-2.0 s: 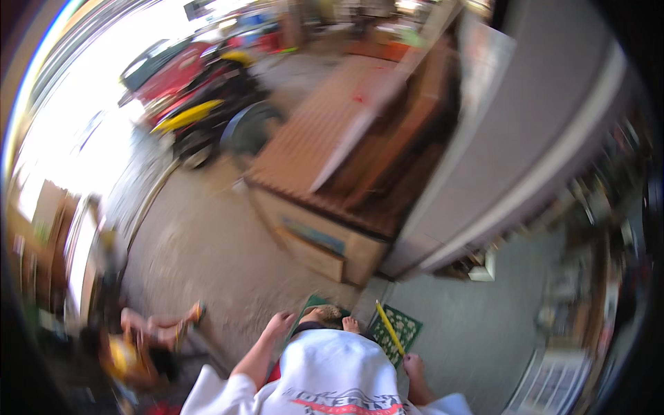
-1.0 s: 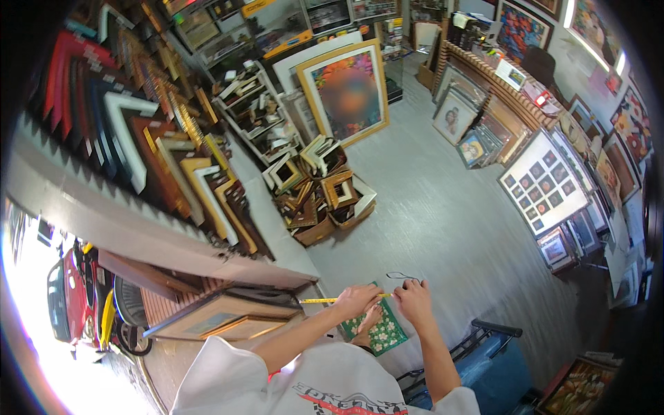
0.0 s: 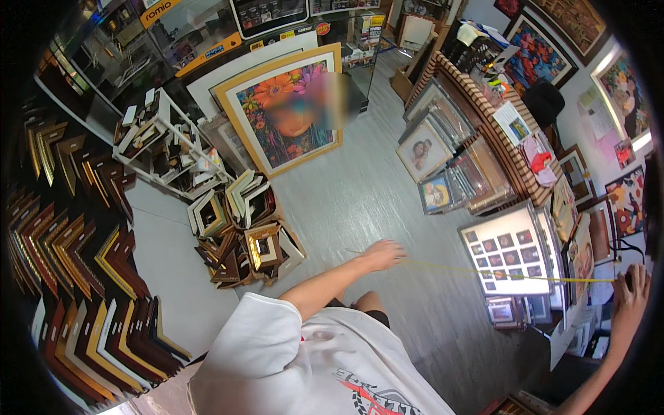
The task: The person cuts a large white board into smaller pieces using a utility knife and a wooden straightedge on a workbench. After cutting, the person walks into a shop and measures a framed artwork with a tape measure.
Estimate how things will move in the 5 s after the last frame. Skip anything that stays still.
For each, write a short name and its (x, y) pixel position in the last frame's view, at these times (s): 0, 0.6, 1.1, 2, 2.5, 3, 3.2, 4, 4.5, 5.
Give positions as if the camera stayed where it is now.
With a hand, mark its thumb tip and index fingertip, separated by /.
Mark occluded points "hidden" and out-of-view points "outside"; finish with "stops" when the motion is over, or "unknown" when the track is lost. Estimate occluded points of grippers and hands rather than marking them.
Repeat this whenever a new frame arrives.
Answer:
yellow tape measure: (622, 282) (507, 42) outside outside outside outside outside (316, 0) (312, 8) (306, 7)
gold-framed colorful floral portrait: (285, 114) (285, 114) (286, 113) (300, 145) (313, 152) stops
bubble-wrapped gray frame: (228, 145) (228, 145) (228, 145) (228, 145) (281, 127) (287, 151) stops
left hand: (397, 264)/(403, 256) (357, 84)/(348, 77) (302, 72)/(297, 66) (323, 101)/(320, 95) (297, 105)/(287, 96) (300, 131)/(306, 128) (304, 137)/(309, 131) (308, 134)/(311, 129) stops
right hand: (625, 276)/(625, 260) (508, 42)/(507, 42) outside outside outside outside outside (318, 2)/(320, 0) (311, 9)/(313, 9) (304, 6)/(305, 7)

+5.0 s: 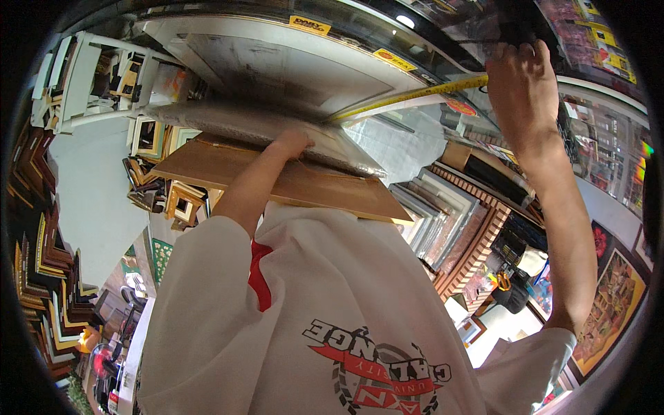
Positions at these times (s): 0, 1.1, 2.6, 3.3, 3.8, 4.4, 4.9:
yellow tape measure: (503, 75) (487, 57) (497, 55) (529, 154) (550, 219) (481, 277) (447, 305)
gold-framed colorful floral portrait: (285, 182) (285, 182) (285, 182) (285, 182) (285, 182) (296, 124) (308, 111)
bubble-wrapped gray frame: (268, 133) (270, 139) (292, 160) (262, 136) (285, 126) (293, 93) (297, 67)
left hand: (297, 154)/(313, 145) (298, 154)/(313, 143) (317, 146)/(317, 141) (304, 158)/(309, 153) (297, 148)/(312, 137) (319, 114)/(310, 94) (336, 105)/(316, 108)
right hand: (503, 70)/(502, 70) (486, 69)/(490, 58) (487, 54)/(500, 52) (525, 157)/(528, 152) (547, 221)/(548, 218) (480, 272)/(487, 271) (441, 288)/(446, 289)

